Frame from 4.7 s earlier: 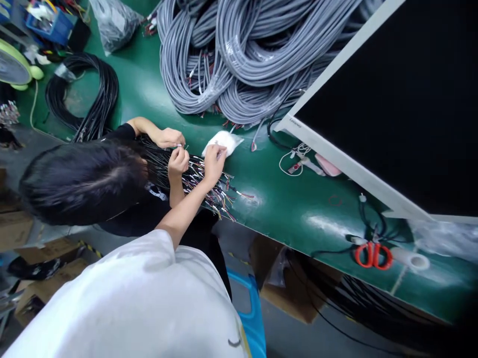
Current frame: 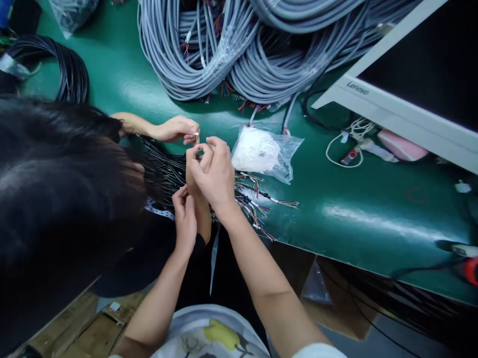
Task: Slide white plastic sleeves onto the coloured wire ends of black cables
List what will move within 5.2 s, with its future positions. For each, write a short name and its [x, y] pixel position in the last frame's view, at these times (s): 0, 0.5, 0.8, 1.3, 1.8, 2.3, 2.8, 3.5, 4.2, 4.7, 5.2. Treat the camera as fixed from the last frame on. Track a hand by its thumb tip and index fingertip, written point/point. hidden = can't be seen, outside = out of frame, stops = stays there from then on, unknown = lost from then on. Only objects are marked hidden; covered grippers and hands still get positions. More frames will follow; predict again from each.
black cable end with coloured wires and white connector: [197, 137] [195, 144] [194, 148] [192, 155] [192, 154] [195, 147] stops
left hand: [189, 193]/[187, 185] [201, 134]/[206, 127] [203, 146]/[206, 152] [190, 150]/[189, 148] [188, 150]/[189, 151] [192, 142]/[191, 145] [195, 141]/[193, 144] stops
right hand: [192, 153]/[201, 135] [220, 178]/[211, 171] [225, 175]/[214, 169] [210, 165]/[202, 161] [198, 155]/[193, 154] [198, 148]/[193, 148] [201, 155]/[193, 158] [199, 150]/[195, 152] [202, 146]/[199, 148] [197, 157]/[194, 161] [202, 145]/[200, 145]

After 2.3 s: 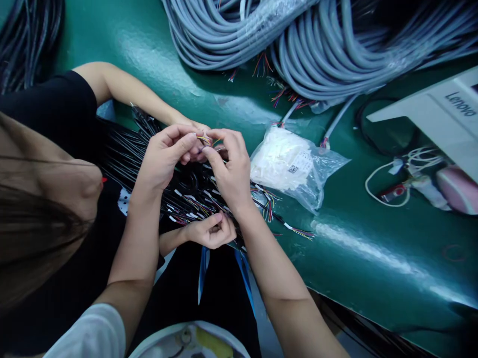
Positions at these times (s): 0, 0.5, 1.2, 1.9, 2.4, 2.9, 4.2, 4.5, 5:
right hand: [208, 143]/[199, 142] [210, 154]/[198, 157] [209, 148]/[202, 148] [215, 143]/[209, 144] [204, 156]/[198, 160] [214, 140]/[210, 139] [209, 143]/[203, 142] [211, 144]/[205, 146] [211, 142]/[207, 150]

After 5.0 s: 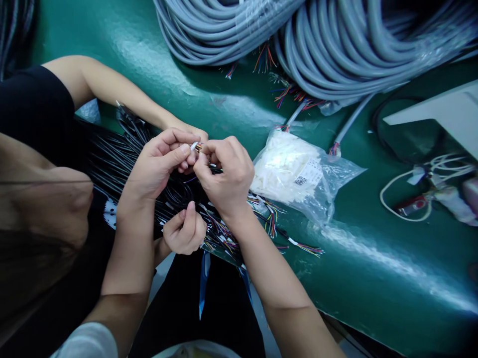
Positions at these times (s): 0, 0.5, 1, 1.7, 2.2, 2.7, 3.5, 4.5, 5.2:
left hand: [202, 143]/[194, 142] [201, 144]/[195, 144] [200, 148]/[193, 142] [202, 152]/[192, 146] [202, 153]/[192, 146] [202, 154]/[191, 146] [200, 153]/[191, 147] [196, 141]/[188, 142] [191, 137]/[184, 142]
right hand: [204, 149]/[200, 158] [203, 148]/[200, 157] [200, 148]/[199, 158] [202, 150]/[200, 160] [199, 151]/[196, 158] [201, 152]/[198, 159] [200, 153]/[200, 161] [237, 159]/[233, 149] [210, 172]/[207, 166]

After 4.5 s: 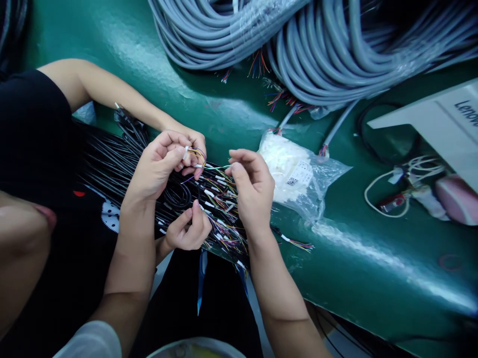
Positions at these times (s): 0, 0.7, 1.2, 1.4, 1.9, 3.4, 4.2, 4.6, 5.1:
left hand: [194, 146]/[186, 146] [189, 142]/[182, 146] [189, 144]/[183, 145] [190, 147]/[184, 147] [191, 149]/[186, 147] [195, 160]/[186, 150] [191, 141]/[192, 138] [188, 141]/[188, 139] [189, 139]/[187, 138]
right hand: [233, 162]/[229, 153] [207, 175]/[205, 170] [190, 173]/[184, 172] [189, 172]/[183, 168] [196, 158]/[191, 161] [196, 155]/[193, 162] [208, 145]/[205, 144] [204, 146]/[203, 153] [211, 156]/[204, 160]

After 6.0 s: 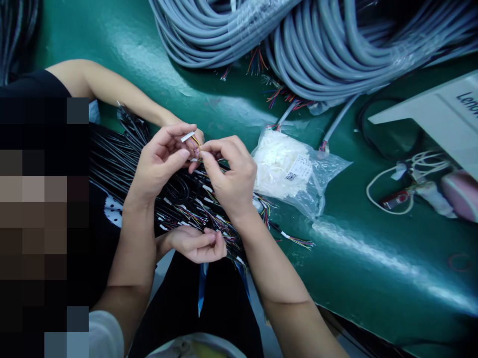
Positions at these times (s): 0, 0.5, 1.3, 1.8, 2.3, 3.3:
blue plastic stool: hidden [247, 291] [247, 291] [247, 291] [247, 291] [224, 347]
left hand: [196, 149]/[190, 133] [183, 149]/[173, 129] [179, 127]/[180, 118] [144, 158]/[142, 156] outside unknown
right hand: [203, 150]/[196, 153] [192, 148]/[200, 134] [182, 154]/[173, 139] [244, 192]/[234, 182] [264, 322]/[256, 309] [243, 351]/[248, 345]

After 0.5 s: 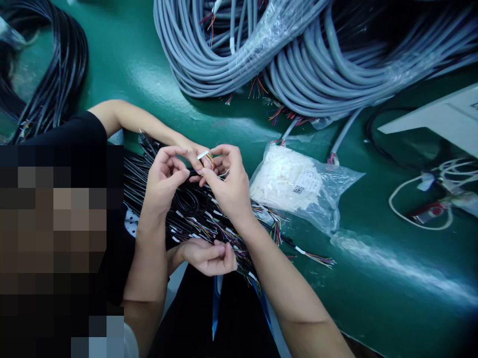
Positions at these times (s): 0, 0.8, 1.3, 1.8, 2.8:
blue plastic stool: [258, 298] [258, 298] [258, 298] [258, 298] outside
black cable end with coloured wires and white connector: [206, 157] [202, 154] [200, 165] hidden hidden
left hand: [193, 168]/[184, 151] [189, 151]/[189, 143] [161, 179]/[159, 177] outside unknown
right hand: [201, 167]/[207, 154] [192, 172]/[184, 160] [248, 207]/[238, 198] [286, 356]/[275, 338] outside

